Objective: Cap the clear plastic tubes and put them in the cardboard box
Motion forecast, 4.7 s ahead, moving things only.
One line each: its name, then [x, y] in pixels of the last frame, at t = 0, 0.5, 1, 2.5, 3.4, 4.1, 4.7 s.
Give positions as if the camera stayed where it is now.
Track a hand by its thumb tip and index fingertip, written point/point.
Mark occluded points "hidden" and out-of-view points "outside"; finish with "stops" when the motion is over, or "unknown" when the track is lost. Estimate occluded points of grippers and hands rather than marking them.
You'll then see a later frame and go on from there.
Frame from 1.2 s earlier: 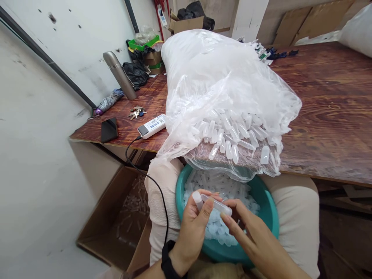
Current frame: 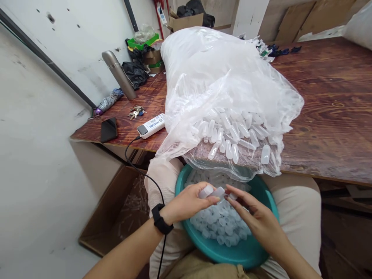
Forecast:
bunch of clear plastic tubes: [210, 192] [201, 195] [208, 208] [208, 185] [206, 194] [206, 204] [209, 204]
small translucent plastic cap: [232, 197] [229, 204] [231, 214] hidden hidden hidden hidden
small translucent plastic cap: hidden hidden hidden hidden [231, 203] [227, 205] [233, 210]
left hand: [220, 197]/[218, 196] [210, 191]/[204, 187] [213, 201]/[206, 197] [204, 187]/[210, 185] [219, 190]/[219, 191] [220, 199]/[211, 196] [223, 202]/[211, 199]
right hand: [230, 200]/[223, 189] [225, 208]/[224, 199] [232, 208]/[224, 198] [220, 228]/[210, 225] [231, 207]/[228, 201] [233, 210]/[231, 206] [232, 213]/[227, 215]

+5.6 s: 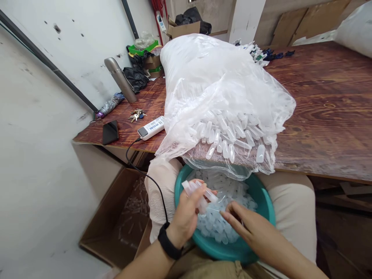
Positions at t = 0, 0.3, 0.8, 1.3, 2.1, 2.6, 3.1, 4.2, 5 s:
bunch of clear plastic tubes: [199, 193] [213, 193] [217, 194] [202, 199] [206, 207] [196, 216] [127, 211] hidden hidden
bunch of clear plastic tubes: hidden hidden hidden hidden hidden hidden hidden [209, 203] [218, 223]
small translucent plastic cap: hidden hidden hidden [231, 203] [231, 214] hidden hidden hidden hidden
left hand: [206, 185]/[201, 184] [222, 203]/[220, 198] [224, 204]/[218, 204] [214, 192]/[212, 193] [220, 204]/[211, 198] [204, 212]/[198, 209] [128, 193]/[117, 192] [215, 208]/[218, 198] [219, 230]/[222, 219]
right hand: [224, 215]/[228, 225] [234, 239]/[219, 232] [229, 214]/[221, 214] [231, 207]/[228, 194] [231, 209]/[226, 218] [216, 213]/[210, 240] [218, 230]/[209, 225] [225, 204]/[219, 199] [226, 229]/[230, 237]

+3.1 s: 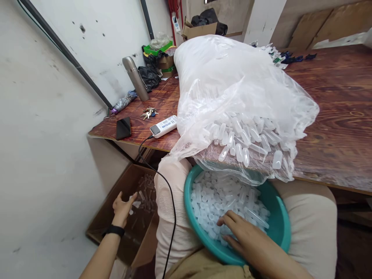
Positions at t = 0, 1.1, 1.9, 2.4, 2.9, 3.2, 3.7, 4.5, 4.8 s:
bunch of clear plastic tubes: hidden [221, 204] [231, 226] [234, 222] [235, 194] [233, 197] [227, 205] [227, 219] [229, 219]
small translucent plastic cap: hidden hidden hidden hidden hidden hidden [247, 206] [239, 220] [242, 221]
left hand: [138, 188]/[127, 185] [228, 210]/[231, 201] [232, 233]/[235, 223] [235, 228]/[235, 221] [238, 199]/[232, 188] [230, 198]/[228, 190] [235, 211]/[233, 205] [234, 226]/[231, 218] [234, 228]/[232, 217]
right hand: [228, 233]/[218, 228] [239, 207]/[231, 201] [239, 233]/[242, 241] [242, 229]/[241, 235] [240, 240]/[228, 230] [238, 240]/[223, 234] [247, 208]/[239, 202] [239, 223]/[229, 210] [246, 227]/[233, 213]

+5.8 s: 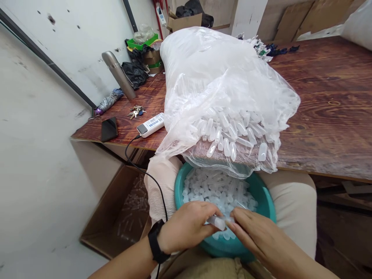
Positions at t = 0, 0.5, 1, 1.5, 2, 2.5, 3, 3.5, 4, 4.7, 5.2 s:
bunch of clear plastic tubes: [219, 222] [216, 208] [227, 186] [205, 192] [207, 196] [208, 202] [212, 205] [211, 199] [213, 203] [217, 209] [220, 219]
left hand: [223, 229]/[224, 221] [217, 214]/[218, 207] [226, 192]/[224, 186] [215, 187]/[212, 187] [212, 189]/[205, 188] [216, 196]/[207, 193] [221, 201]/[211, 196] [217, 191]/[211, 188] [222, 184]/[220, 179] [226, 218]/[223, 206] [226, 226]/[220, 213]
right hand: [230, 222]/[235, 235] [229, 221]/[230, 227] [225, 234]/[213, 230] [228, 202]/[219, 193] [228, 205]/[223, 195] [231, 206]/[227, 201] [232, 208]/[226, 221] [227, 206]/[225, 226] [224, 227]/[212, 220] [237, 217]/[226, 205] [235, 222]/[232, 225]

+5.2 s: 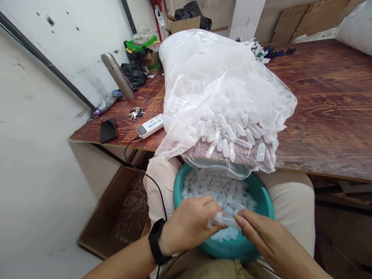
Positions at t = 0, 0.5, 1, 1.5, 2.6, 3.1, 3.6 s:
bunch of clear plastic tubes: [220, 220] [219, 202] [216, 195] [212, 188] [197, 197] stops
left hand: [226, 227]/[220, 214] [217, 209]/[221, 200] [215, 204]/[220, 202] [222, 197]/[217, 197] [207, 188]/[201, 186] [208, 190]/[199, 186] [212, 192]/[202, 189]
right hand: [235, 222]/[232, 226] [228, 225]/[229, 226] [234, 239]/[219, 234] [227, 239]/[215, 235] [230, 195]/[227, 185] [224, 207]/[222, 194] [224, 204]/[224, 192]

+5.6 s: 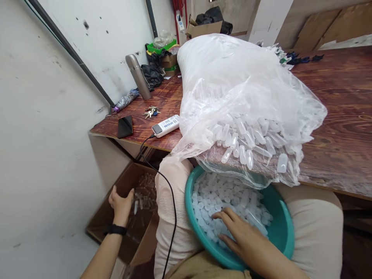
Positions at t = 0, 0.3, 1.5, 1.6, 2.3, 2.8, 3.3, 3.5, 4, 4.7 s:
bunch of clear plastic tubes: hidden hidden [231, 212] [232, 213] [233, 229] [235, 226] [241, 195] [242, 187] [222, 197] [224, 202]
small translucent plastic cap: hidden hidden [250, 212] [250, 211] [247, 232] hidden hidden hidden hidden hidden
left hand: [137, 183]/[124, 178] [215, 190]/[216, 186] [232, 212]/[238, 207] [233, 215]/[238, 206] [237, 235]/[239, 212] [239, 235]/[244, 214] [254, 187]/[250, 187] [247, 194]/[244, 190] [234, 196]/[227, 191] [230, 196]/[220, 194]
right hand: [224, 232]/[212, 220] [226, 233]/[211, 229] [250, 211]/[238, 199] [249, 212]/[237, 201] [246, 230]/[235, 214] [244, 230]/[247, 253] [232, 231]/[217, 222] [238, 231]/[221, 225] [241, 213]/[235, 206] [245, 211]/[240, 203]

